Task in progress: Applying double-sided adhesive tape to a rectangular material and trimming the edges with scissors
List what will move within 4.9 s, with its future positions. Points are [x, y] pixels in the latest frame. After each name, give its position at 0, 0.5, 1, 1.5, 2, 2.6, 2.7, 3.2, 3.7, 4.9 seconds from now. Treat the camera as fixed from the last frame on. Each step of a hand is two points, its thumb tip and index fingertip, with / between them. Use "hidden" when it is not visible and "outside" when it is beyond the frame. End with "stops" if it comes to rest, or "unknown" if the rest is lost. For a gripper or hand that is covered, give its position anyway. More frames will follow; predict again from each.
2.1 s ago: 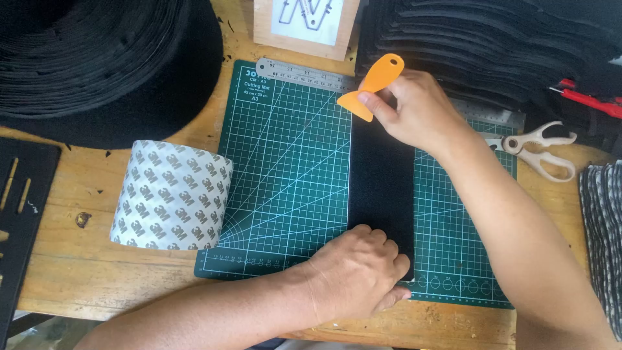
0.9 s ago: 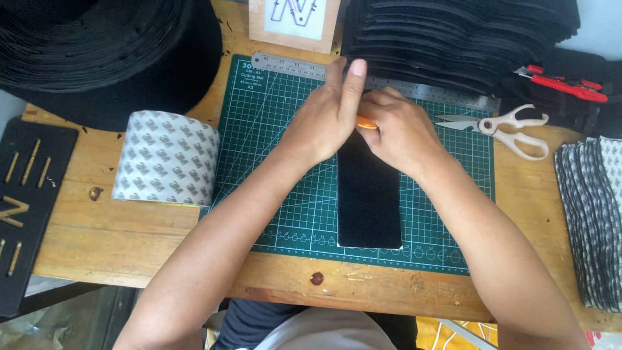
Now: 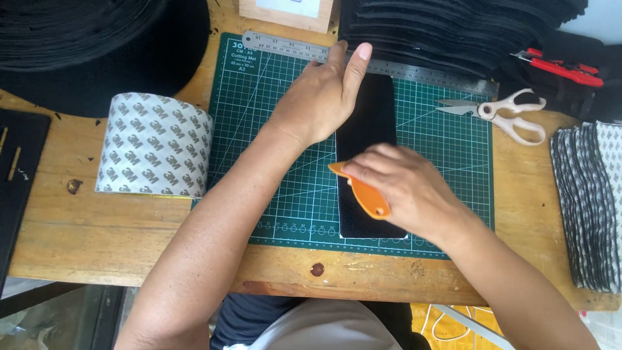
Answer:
orange plastic scraper: [363, 192] [366, 262] [402, 87] [362, 92] [439, 71] [404, 187] [419, 210] [519, 173] [528, 165] [528, 165]
black rectangular pad with 3M backing: [369, 148] [369, 156] [369, 154] [368, 141] [369, 143] [363, 157] [362, 157] [361, 156] [361, 155] [415, 140]
left hand: [362, 52]/[342, 41] [369, 70]/[357, 61] [320, 70]/[340, 52] [360, 183]/[377, 168] [364, 167]/[375, 165] [347, 128]/[361, 110] [345, 125]/[359, 110] [349, 125]/[360, 110] [364, 129]/[362, 114] [431, 113]/[438, 78]
right hand: [362, 195]/[339, 169] [378, 258]/[344, 233] [382, 91]/[376, 84] [358, 96]/[350, 88] [414, 77]/[411, 69] [397, 183]/[378, 167] [402, 210]/[388, 202] [517, 188]/[527, 163] [394, 234]/[377, 213] [509, 124]/[518, 88]

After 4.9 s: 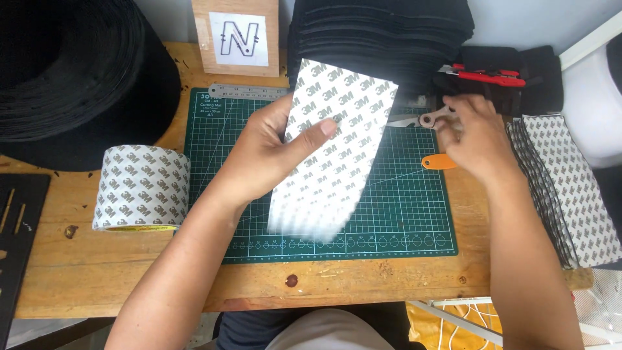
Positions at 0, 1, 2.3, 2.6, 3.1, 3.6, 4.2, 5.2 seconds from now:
black rectangular pad with 3M backing: [332, 151] [307, 185] [315, 204] [320, 212] [297, 218] [283, 215] [285, 211] [282, 209]
beige-handled scissors: [428, 120] [432, 120] [427, 204] [438, 214] [445, 224] [435, 256] [407, 251] [402, 250]
left hand: [331, 128]/[339, 102] [324, 118]/[290, 97] [369, 246]/[375, 242] [325, 269]/[328, 306] [347, 240]/[349, 221] [337, 245]/[336, 223] stops
right hand: [442, 128]/[444, 97] [448, 130]/[445, 110] [387, 235]/[394, 213] [395, 242]/[404, 221] [418, 255]/[406, 222] [446, 309]/[416, 255] [428, 307]/[387, 266] [418, 303]/[392, 257]

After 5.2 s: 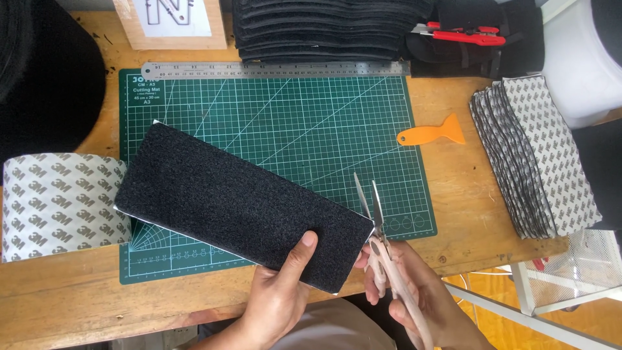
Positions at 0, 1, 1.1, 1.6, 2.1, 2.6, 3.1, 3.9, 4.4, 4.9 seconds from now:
black rectangular pad with 3M backing: [243, 206] [246, 207] [250, 207] [252, 209] [277, 219] [265, 232] [254, 240] [261, 235] [278, 225] [293, 214]
beige-handled scissors: [377, 243] [378, 239] [380, 241] [398, 237] [409, 205] [393, 228] [370, 237] [364, 231] [368, 219] [369, 217]
left hand: [311, 240]/[309, 217] [315, 239]/[315, 216] [315, 238]/[314, 216] [304, 226]/[314, 201] [335, 227]/[329, 268] [354, 224]/[366, 247] [350, 225]/[358, 245] [345, 222]/[358, 234] [358, 246]/[365, 203] [311, 247]/[285, 179]
right hand: [395, 305]/[367, 248] [385, 287]/[370, 256] [390, 290]/[365, 250] [387, 284]/[380, 245] [365, 241]/[382, 221] [376, 279]/[369, 230] [361, 296]/[352, 245] [355, 283]/[350, 241] [363, 264]/[354, 221] [367, 261]/[356, 230]

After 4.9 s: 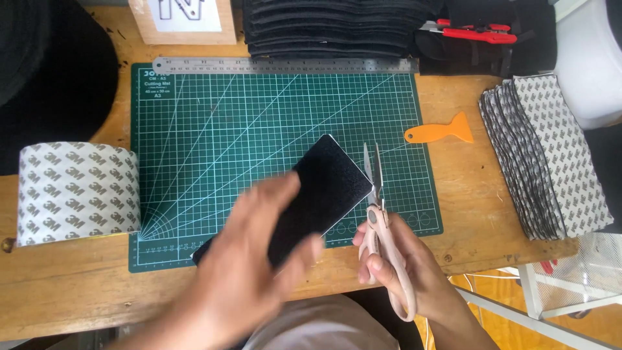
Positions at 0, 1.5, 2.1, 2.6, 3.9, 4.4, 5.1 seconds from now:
black rectangular pad with 3M backing: [299, 211] [288, 231] [288, 230] [288, 229] [291, 159] [278, 158] [267, 155]
beige-handled scissors: [375, 216] [374, 206] [371, 204] [372, 204] [423, 193] [404, 212] [382, 217]
left hand: [317, 244]/[292, 175] [323, 157]/[304, 163] [323, 158]/[307, 162] [323, 158]/[305, 165] [333, 176]/[335, 123] [358, 198]/[347, 180] [356, 185]/[345, 176]
right hand: [372, 260]/[362, 228] [375, 252]/[356, 222] [369, 250]/[357, 219] [367, 246]/[357, 223] [401, 228]/[405, 196] [396, 248]/[391, 221] [379, 263]/[370, 233]

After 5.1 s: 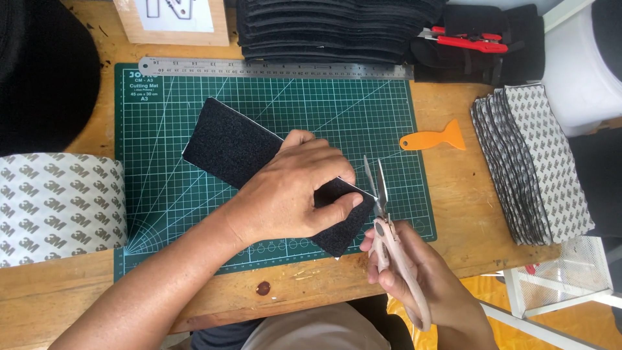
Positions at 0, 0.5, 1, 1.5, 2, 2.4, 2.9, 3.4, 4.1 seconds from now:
beige-handled scissors: [382, 228] [380, 227] [379, 226] [380, 221] [389, 226] [408, 217] [389, 236] [385, 228] [392, 218]
right hand: [381, 278]/[369, 244] [376, 273]/[373, 250] [372, 268]/[370, 245] [375, 260]/[370, 238] [393, 274]/[372, 243] [394, 261]/[391, 224] [382, 290]/[372, 249] [371, 276]/[374, 244] [373, 260]/[386, 228]

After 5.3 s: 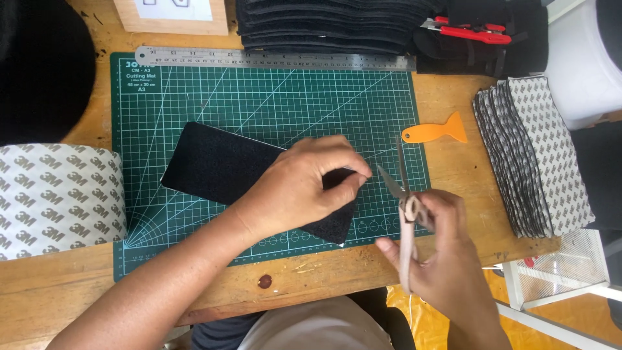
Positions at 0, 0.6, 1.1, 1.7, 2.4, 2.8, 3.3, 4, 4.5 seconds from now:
black rectangular pad with 3M backing: [258, 179] [258, 179] [258, 179] [258, 179] [258, 179] [258, 179] [258, 179] [261, 201] [300, 245]
beige-handled scissors: [408, 207] [410, 227] [432, 222] [403, 223] [396, 213] [397, 211] [422, 207] [417, 207] [420, 166]
left hand: [363, 184]/[369, 177] [354, 166]/[360, 170] [358, 182]/[355, 165] [356, 163]/[354, 167] [361, 174]/[361, 174] [352, 163]/[356, 163] [325, 175]/[347, 113] [369, 166]/[335, 166] [370, 175]/[359, 160]
right hand: [381, 246]/[409, 203] [401, 259]/[419, 226] [417, 259]/[438, 225] [398, 256]/[414, 227] [399, 246]/[411, 215] [395, 245]/[416, 220] [405, 246]/[424, 217] [392, 243]/[400, 215] [382, 201]/[398, 183]

